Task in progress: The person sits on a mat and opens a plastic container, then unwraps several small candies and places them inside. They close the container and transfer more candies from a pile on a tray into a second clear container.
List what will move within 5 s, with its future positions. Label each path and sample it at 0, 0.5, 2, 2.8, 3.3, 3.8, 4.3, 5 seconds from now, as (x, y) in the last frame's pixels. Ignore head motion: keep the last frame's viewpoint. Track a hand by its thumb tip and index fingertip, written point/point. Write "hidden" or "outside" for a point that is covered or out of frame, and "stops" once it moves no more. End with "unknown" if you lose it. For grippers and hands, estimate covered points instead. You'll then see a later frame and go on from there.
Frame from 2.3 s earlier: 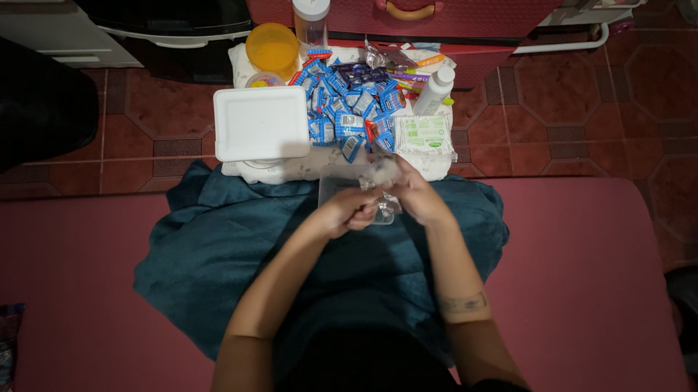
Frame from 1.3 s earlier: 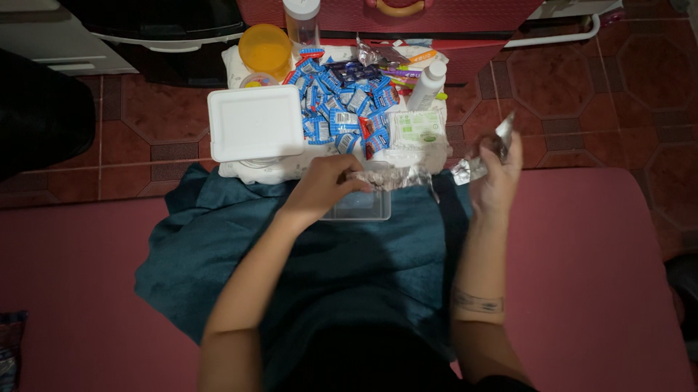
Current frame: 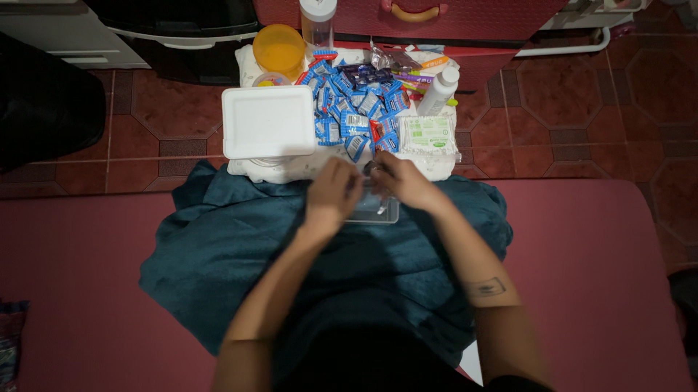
long silver foil strip: (371, 183) (372, 182) (347, 188) (359, 191) stops
crinkled silver foil pack: (389, 58) (389, 58) (389, 58) (389, 58) (381, 53) (385, 51) (390, 100) (391, 116)
left hand: (361, 181)/(355, 172) (381, 205)/(372, 181) (332, 185)/(324, 167) (329, 180)/(314, 164) (332, 176)/(318, 168) (339, 183)/(326, 176) (357, 181)/(351, 174) (381, 132)/(368, 123)
right hand: (373, 172)/(372, 171) (377, 170)/(367, 159) (358, 191)/(350, 189) (358, 157)/(360, 157) (395, 68)/(390, 52) (396, 62)/(400, 50) (394, 97)/(395, 89) (402, 117)/(399, 107)

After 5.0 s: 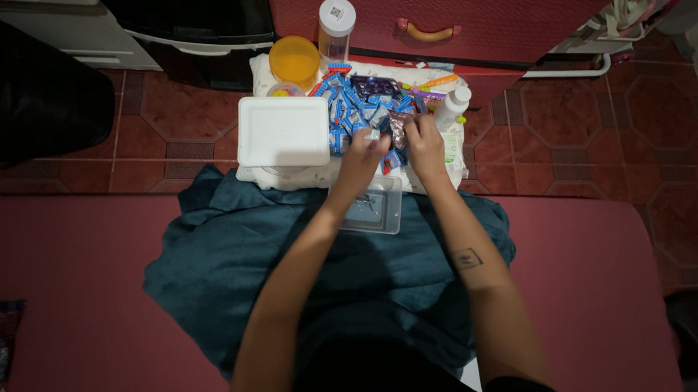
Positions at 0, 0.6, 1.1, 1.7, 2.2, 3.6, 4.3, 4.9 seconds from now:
crinkled silver foil pack: (399, 130) (408, 110) (404, 152) (384, 174) (377, 195) (352, 222) (358, 224) (358, 223)
white paper sheet: (471, 375) (471, 375) (471, 375) (471, 375) (471, 375) (471, 375) (471, 375) (533, 300)
left hand: (388, 144)/(376, 135) (392, 129)/(387, 118) (393, 161)/(393, 154) (372, 181)/(376, 165) (368, 189)/(373, 179) (350, 208)/(354, 206) (358, 222)/(357, 208) (356, 221)/(355, 208)
right hand: (409, 131)/(407, 121) (418, 135)/(421, 123) (408, 153)/(403, 146) (396, 187)/(396, 156) (395, 187)/(389, 174) (348, 222)/(350, 219) (505, 326)/(546, 334) (537, 306)/(545, 289)

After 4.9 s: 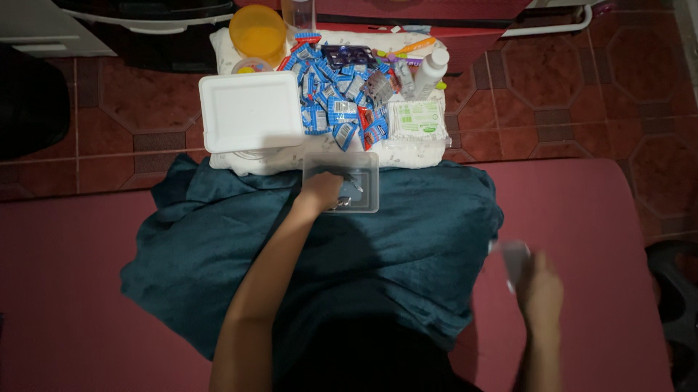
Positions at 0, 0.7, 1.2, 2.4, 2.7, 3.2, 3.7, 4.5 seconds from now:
blister pack of reddish pills: (377, 88) (377, 88) (377, 88) (377, 88) (377, 88) (377, 88) (375, 81) (340, 158)
white paper sheet: (513, 264) (328, 175) (353, 170) (340, 175) (337, 184) (344, 203) (348, 192) (348, 198)
left hand: (339, 200)/(338, 187) (333, 199)/(329, 198) (333, 166)/(337, 152) (342, 164)/(337, 164) (327, 182)/(332, 181) (334, 198)/(331, 203) (359, 210)/(344, 203) (341, 225)/(342, 195)
right hand: (523, 268)/(529, 250) (336, 161)/(327, 154) (372, 154)/(370, 143) (364, 171)/(358, 156) (350, 180)/(359, 176) (357, 197)/(353, 197) (373, 105)/(376, 88) (350, 154)/(340, 135)

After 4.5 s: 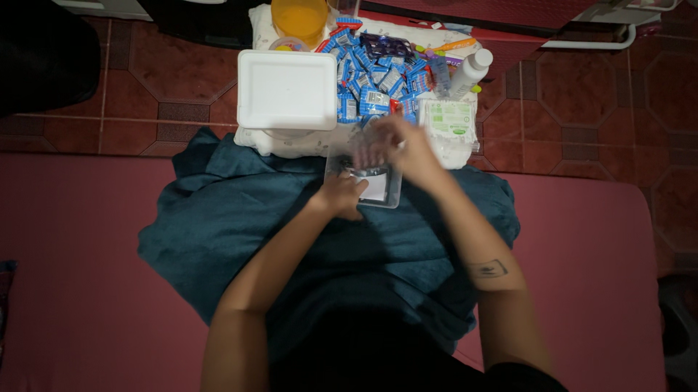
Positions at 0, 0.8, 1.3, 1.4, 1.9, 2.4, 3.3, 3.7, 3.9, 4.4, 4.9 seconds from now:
blister pack of reddish pills: (371, 150) (347, 171) (362, 172) (362, 172) (362, 172) (362, 172) hidden hidden hidden hidden hidden
silver blister pack: (440, 73) (440, 73) (440, 73) (440, 73) (428, 99) (416, 125) (352, 167) (350, 169) (360, 171) stops
dark purple blister pack: (386, 46) (386, 46) (386, 46) (386, 46) (386, 46) (386, 46) (386, 46) (386, 46) (386, 46) (381, 44) (387, 146)
left hand: (358, 217)/(363, 188) (348, 201)/(353, 193) (353, 206)/(351, 196) stops
right hand: (382, 147)/(375, 127) (356, 170)/(351, 159) (369, 152)/(361, 143) (406, 110)/(395, 94) (434, 61)/(436, 48) (434, 113)/(436, 105) (357, 163)/(347, 154) (347, 161)/(346, 153) (374, 103)/(373, 95) (391, 54)/(387, 42) (410, 162)/(409, 150)

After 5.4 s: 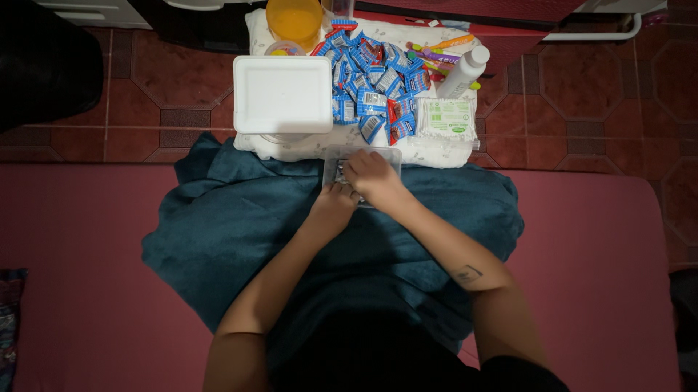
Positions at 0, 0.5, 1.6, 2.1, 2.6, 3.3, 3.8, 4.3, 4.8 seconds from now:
clear rectangular plastic container: (362, 177) (356, 180) (361, 180) (365, 183) (363, 189) (365, 194) (369, 193) (370, 195) (384, 197)
white rectangular lid: (282, 95) hidden (380, 173) (364, 179) (362, 187) (363, 191) (367, 190) (369, 194) (383, 196)
left hand: (351, 204)/(354, 196) (351, 212)/(351, 197) (328, 176)/(321, 161) (331, 180)/(324, 162) (329, 183)/(323, 165) (333, 169)/(330, 153) (334, 167)/(333, 150) (339, 169)/(339, 151) (342, 173)/(339, 153)
right hand: (354, 180)/(348, 168) (350, 176)/(348, 158) (412, 153)/(412, 144) (397, 156)/(399, 150) (395, 160)/(392, 159) (395, 165)/(387, 164) (372, 209)/(374, 176) (372, 236)/(370, 187) (392, 233)/(395, 181)

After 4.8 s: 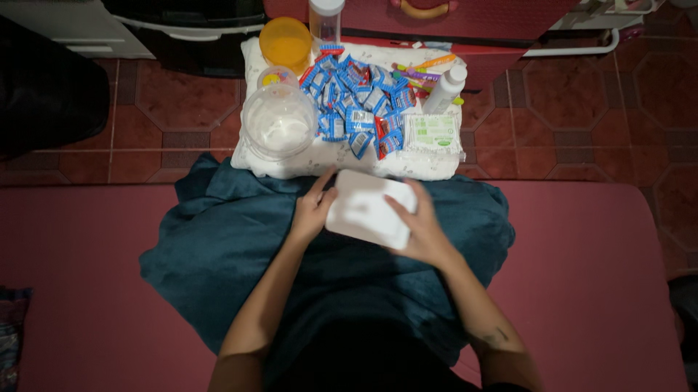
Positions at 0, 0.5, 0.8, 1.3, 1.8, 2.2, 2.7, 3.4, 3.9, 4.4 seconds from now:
clear rectangular plastic container: (369, 209) (552, 129) (509, 140) (492, 147) (481, 146) stops
white rectangular lid: (371, 209) (573, 124) (520, 135) (498, 145) (486, 143) stops
round clear lidded container: (279, 121) (279, 121) (279, 121) (279, 121) (279, 121) (279, 121) (275, 128) (280, 137) (286, 134) (274, 129)
left hand: (335, 189)/(332, 170) (345, 200)/(347, 189) (345, 199)/(345, 190) (345, 202)/(344, 193) (300, 179)/(297, 165) (305, 144)/(294, 131) (316, 135)/(299, 118) (283, 168)/(306, 118) (322, 136)/(320, 105) (293, 128)/(277, 90)
right hand: (385, 246)/(385, 194) (523, 157)/(592, 134) (485, 151)/(539, 133) (461, 174)/(515, 149) (489, 154)/(537, 126) (328, 166)/(335, 126) (289, 145)/(298, 116) (282, 169)/(295, 142) (291, 169)/(305, 141) (280, 157)/(315, 129)

